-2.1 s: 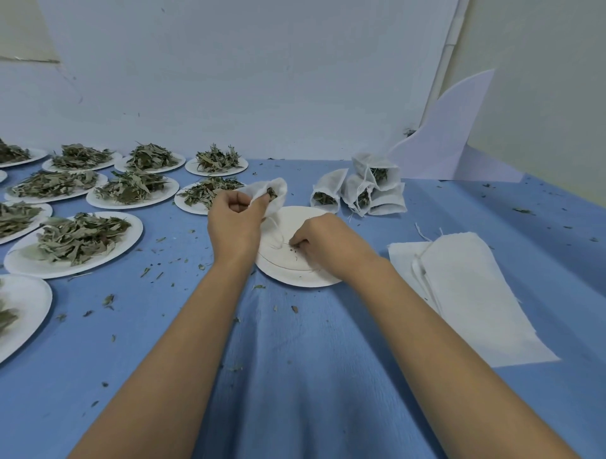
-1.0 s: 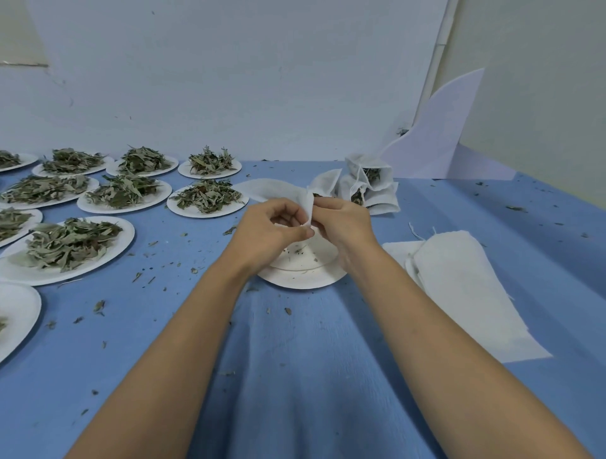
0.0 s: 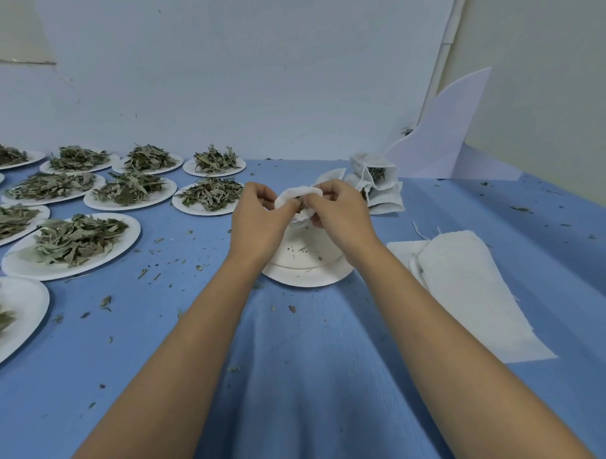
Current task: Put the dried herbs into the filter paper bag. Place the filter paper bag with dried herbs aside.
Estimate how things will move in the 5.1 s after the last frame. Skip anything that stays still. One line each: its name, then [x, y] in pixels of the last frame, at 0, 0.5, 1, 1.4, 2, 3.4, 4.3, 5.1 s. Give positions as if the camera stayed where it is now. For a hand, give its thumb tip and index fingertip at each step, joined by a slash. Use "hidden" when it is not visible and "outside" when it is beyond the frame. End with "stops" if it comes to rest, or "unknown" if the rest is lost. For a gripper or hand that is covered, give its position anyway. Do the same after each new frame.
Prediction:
white filter paper bag: [298, 201] [283, 209] [307, 198] [311, 199] [309, 205] [304, 178] [339, 162] [344, 162]
left hand: [297, 198]/[279, 195] [267, 206]/[263, 206] [300, 215]/[286, 199] [247, 218]/[253, 195] [305, 215]/[296, 214] [287, 198]/[293, 173] [310, 172]/[311, 158] [319, 193]/[321, 195]
right hand: [304, 197]/[306, 196] [295, 205]/[287, 199] [323, 193]/[323, 192] [330, 195]/[328, 192] [315, 206]/[322, 198] [326, 199]/[314, 175] [350, 170]/[343, 161] [367, 199]/[355, 204]

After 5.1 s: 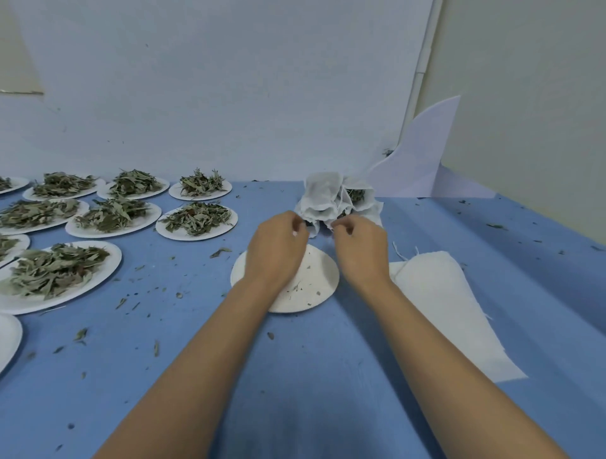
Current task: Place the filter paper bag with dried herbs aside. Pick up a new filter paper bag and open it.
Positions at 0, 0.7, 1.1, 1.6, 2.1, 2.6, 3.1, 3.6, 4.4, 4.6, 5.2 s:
white filter paper bag: [451, 310] [381, 277] [305, 225] [280, 232] [271, 207] [278, 221] [275, 224] [279, 232] [280, 231] [281, 230] [221, 202]
left hand: [297, 219]/[300, 220] [377, 233]/[378, 235] [275, 195]/[272, 192] [247, 195]/[246, 177] [251, 184]/[245, 172] [254, 223]/[251, 213] [246, 223]/[246, 227] [268, 238]/[266, 236] [276, 221]/[253, 208] [271, 230]/[268, 223] [192, 199]/[200, 186]
right hand: [344, 224]/[333, 228] [414, 219]/[398, 213] [321, 194]/[319, 203] [309, 184]/[300, 194] [288, 189]/[289, 180] [295, 224]/[295, 217] [299, 228]/[295, 227] [295, 234]/[300, 233] [286, 235]/[292, 230] [282, 233]/[284, 232] [245, 183]/[251, 183]

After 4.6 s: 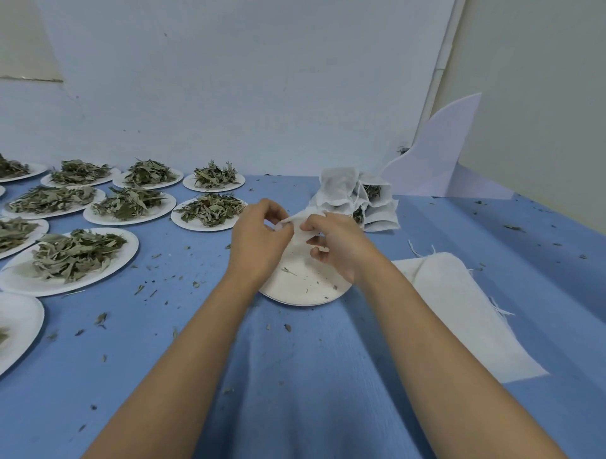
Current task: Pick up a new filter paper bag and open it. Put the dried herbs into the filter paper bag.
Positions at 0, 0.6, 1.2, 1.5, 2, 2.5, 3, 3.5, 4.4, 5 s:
white filter paper bag: [300, 222] [245, 193] [185, 181] [181, 184] [217, 175] [267, 217] [266, 214] [208, 182] [254, 223] [260, 221]
white paper plate: [208, 215] [208, 215] [215, 216] [218, 215] [257, 218] [304, 259] [297, 271] stops
bunch of dried herbs: [210, 209] [210, 209] [214, 209] [218, 208] [257, 209] [306, 249] [292, 262] [286, 253] [287, 253] [283, 259]
left hand: [289, 222]/[287, 215] [212, 189]/[221, 176] [164, 196]/[171, 195] [164, 206]/[172, 202] [183, 197]/[198, 199] [231, 234]/[237, 241] [229, 232]/[230, 236] [170, 202]/[185, 201] [227, 223]/[238, 224] [239, 217]/[243, 223]
right hand: [301, 226]/[303, 225] [266, 173]/[272, 175] [246, 202]/[246, 202] [265, 208]/[266, 203] [301, 213]/[302, 206] [350, 243]/[359, 250] [307, 229]/[308, 209] [273, 248]/[279, 218] [270, 246]/[290, 224] [302, 252]/[285, 239]

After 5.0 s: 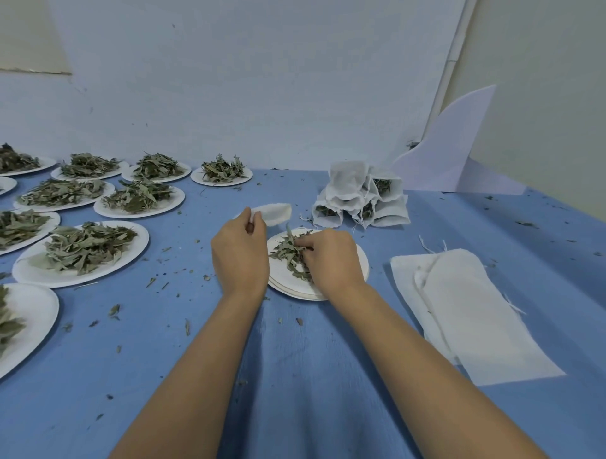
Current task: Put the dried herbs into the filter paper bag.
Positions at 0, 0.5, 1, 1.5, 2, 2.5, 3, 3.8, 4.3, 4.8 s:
white filter paper bag: [271, 215] [276, 217] [301, 218] [299, 219] [297, 211] [291, 209] [293, 214] [309, 206] [304, 201] [300, 205]
bunch of dried herbs: [293, 254] [291, 246] [309, 244] [313, 243] [302, 248] [301, 255] [307, 260] stops
left hand: [250, 210]/[253, 216] [259, 210]/[254, 208] [295, 222]/[301, 224] [308, 223]/[308, 217] [295, 221]/[293, 218] [304, 228]/[285, 221] [303, 227]/[290, 215] [307, 221]/[298, 214] [297, 222]/[290, 212] [285, 218]/[294, 206]
right hand: [312, 247]/[295, 234] [308, 237]/[291, 224] [324, 231]/[311, 218] [325, 232]/[310, 216] [304, 236]/[310, 201] [303, 237]/[309, 197] [311, 224]/[305, 217] [306, 224]/[315, 212] [319, 221]/[316, 214] [304, 225]/[298, 215]

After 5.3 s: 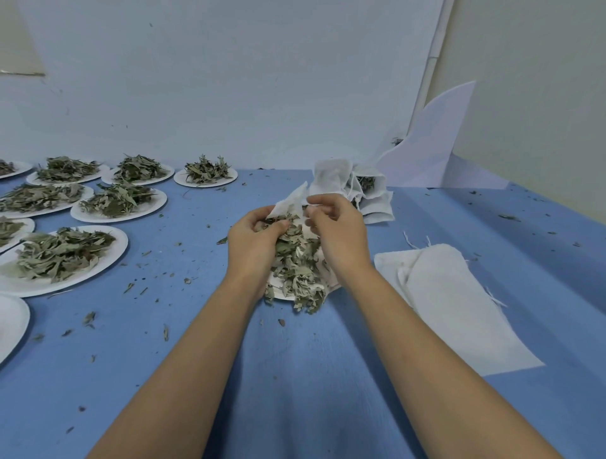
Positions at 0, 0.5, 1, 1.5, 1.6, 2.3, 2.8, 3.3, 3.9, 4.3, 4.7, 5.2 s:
white filter paper bag: [292, 203] [296, 207] [302, 207] [299, 207] [302, 205] [307, 203] [295, 203] [293, 204] [299, 201] [296, 202] [289, 204] [300, 200]
left hand: [287, 225]/[281, 208] [296, 233]/[297, 206] [297, 231]/[303, 204] [294, 233]/[294, 205] [298, 234]/[296, 203] [298, 234]/[303, 203] [277, 221]/[277, 197] [275, 216]/[279, 200] [294, 231]/[298, 203] [299, 229]/[290, 203] [266, 226]/[273, 220] [284, 213]/[293, 204]
right hand: [313, 208]/[306, 201] [302, 211]/[296, 201] [315, 208]/[306, 209] [300, 213]/[297, 213] [304, 211]/[299, 211] [307, 215]/[308, 212] [301, 226]/[296, 219] [288, 220]/[289, 220] [312, 209]/[311, 209] [306, 212]/[303, 210] [285, 231]/[285, 230] [311, 221]/[305, 213]

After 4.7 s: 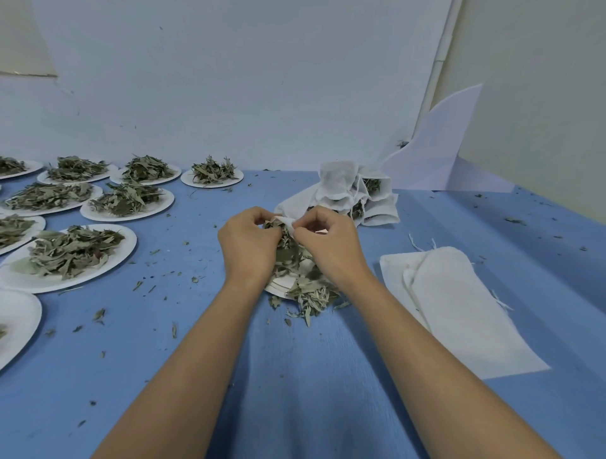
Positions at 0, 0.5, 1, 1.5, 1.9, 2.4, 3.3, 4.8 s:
white filter paper bag: [296, 205] [307, 201] [296, 197] [302, 204] [315, 202] [297, 206] [298, 216] [291, 222]
bunch of dried herbs: [296, 259] [303, 255] [299, 261] [303, 260] [310, 260] [302, 262] [303, 273] [303, 273]
left hand: [273, 227]/[280, 220] [291, 214]/[300, 205] [289, 219]/[283, 214] [288, 219]/[293, 211] [314, 247]/[307, 205] [293, 215]/[288, 210] [304, 230]/[297, 204] [271, 216]/[278, 210]
right hand: [292, 232]/[293, 231] [317, 222]/[312, 214] [298, 222]/[297, 217] [307, 218]/[302, 211] [324, 213]/[321, 205] [308, 215]/[304, 210] [317, 216]/[310, 211] [305, 221]/[302, 218]

